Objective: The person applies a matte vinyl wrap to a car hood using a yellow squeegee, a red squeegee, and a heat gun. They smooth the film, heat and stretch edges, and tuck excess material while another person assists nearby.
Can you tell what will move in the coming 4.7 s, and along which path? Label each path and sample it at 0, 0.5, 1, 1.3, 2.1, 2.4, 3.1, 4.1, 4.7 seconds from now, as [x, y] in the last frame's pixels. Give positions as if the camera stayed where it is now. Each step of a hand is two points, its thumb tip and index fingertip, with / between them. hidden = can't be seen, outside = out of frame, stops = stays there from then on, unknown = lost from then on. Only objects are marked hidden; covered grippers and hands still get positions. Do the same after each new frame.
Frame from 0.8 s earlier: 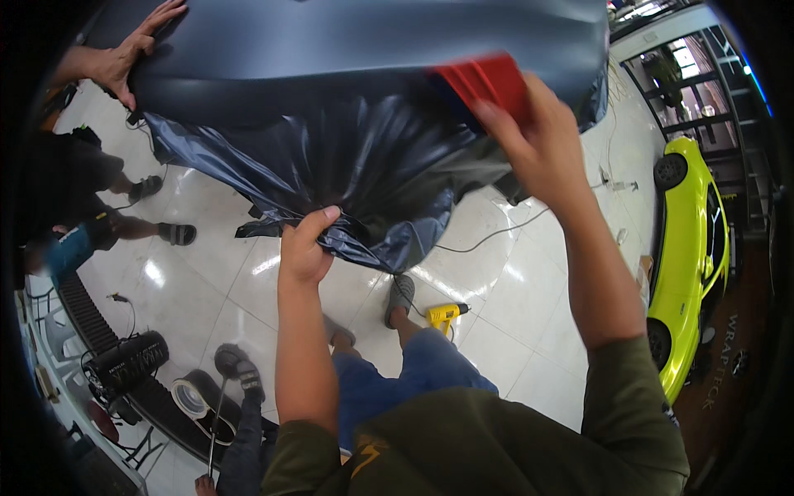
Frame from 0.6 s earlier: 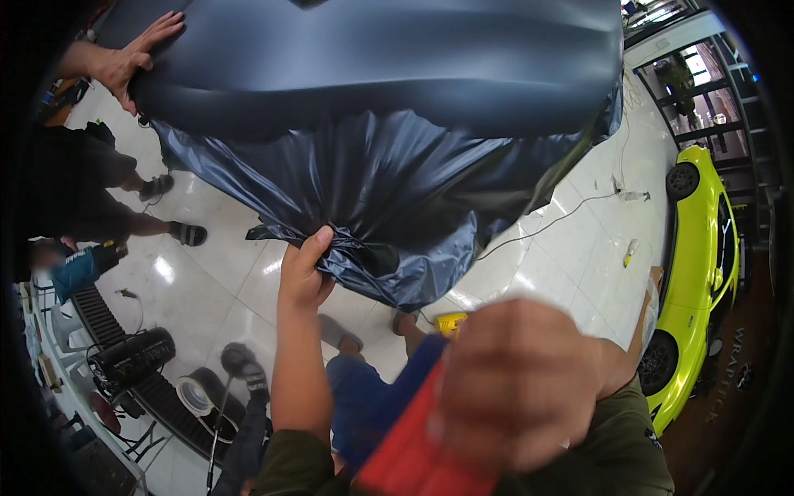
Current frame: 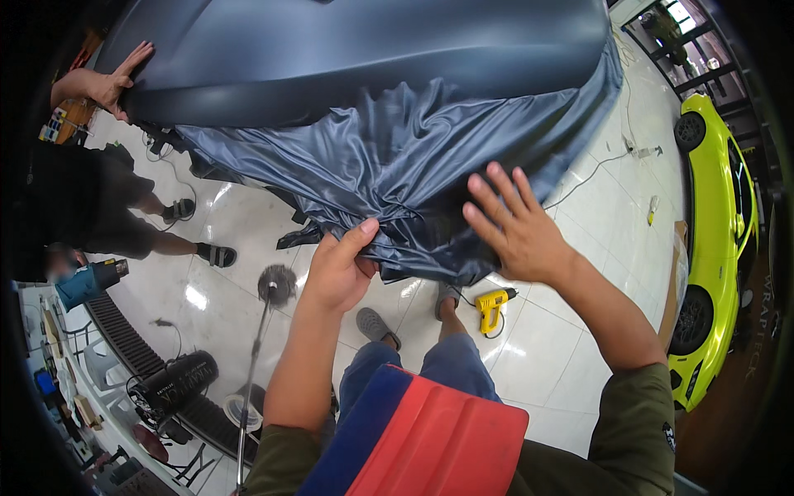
red squeegee with blue edge: [424, 444] [424, 444] [424, 444] [424, 444] [424, 444] [558, 100] [562, 78] [497, 62] [397, 451]
dark matte vinyl wrap film: [397, 174] [412, 158] [411, 151] [410, 143] [406, 137] [411, 139] [387, 158] [365, 153] [362, 149]
left hand: [367, 219]/[380, 209] [380, 237]/[394, 176] [372, 209]/[385, 192] [368, 210]/[382, 193] [375, 185]/[377, 184] [375, 185]/[379, 183] [372, 252]/[363, 211] [326, 160]/[334, 137] [325, 160]/[336, 141]
right hand: [486, 253]/[457, 206] [481, 214]/[462, 169] [463, 184]/[455, 174] [449, 178]/[449, 175] [642, 345]/[653, 263] [592, 135]/[584, 118] [545, 76]/[545, 78] [487, 70]/[497, 68] [396, 458]/[349, 455]

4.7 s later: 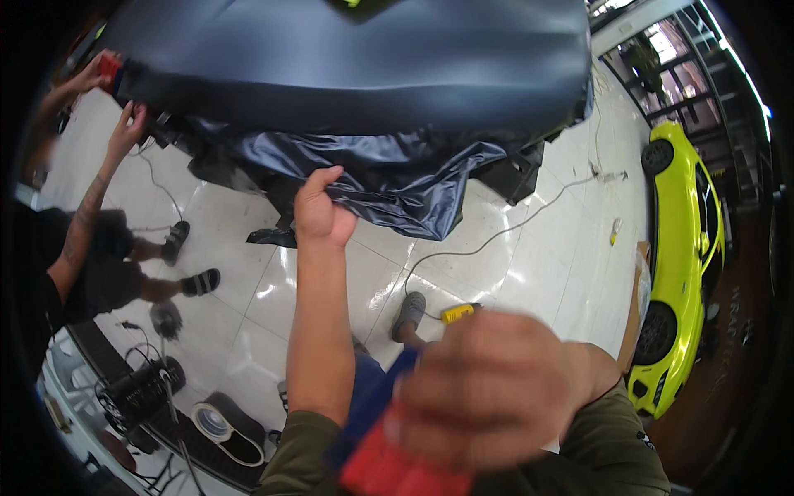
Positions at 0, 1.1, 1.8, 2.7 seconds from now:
red squeegee with blue edge: [395, 440] [436, 431] stops
dark matte vinyl wrap film: [372, 161] [384, 161] [280, 118] [217, 76]
yellow heat gun: [458, 314] [458, 314] [458, 314] [438, 320]
left hand: [339, 167]/[350, 151] [345, 154]/[356, 136] [224, 221]/[233, 196] [268, 380]/[265, 378]
right hand: [437, 409]/[408, 402] [493, 301]/[492, 293] [447, 337]/[450, 334] [420, 327]/[429, 323]

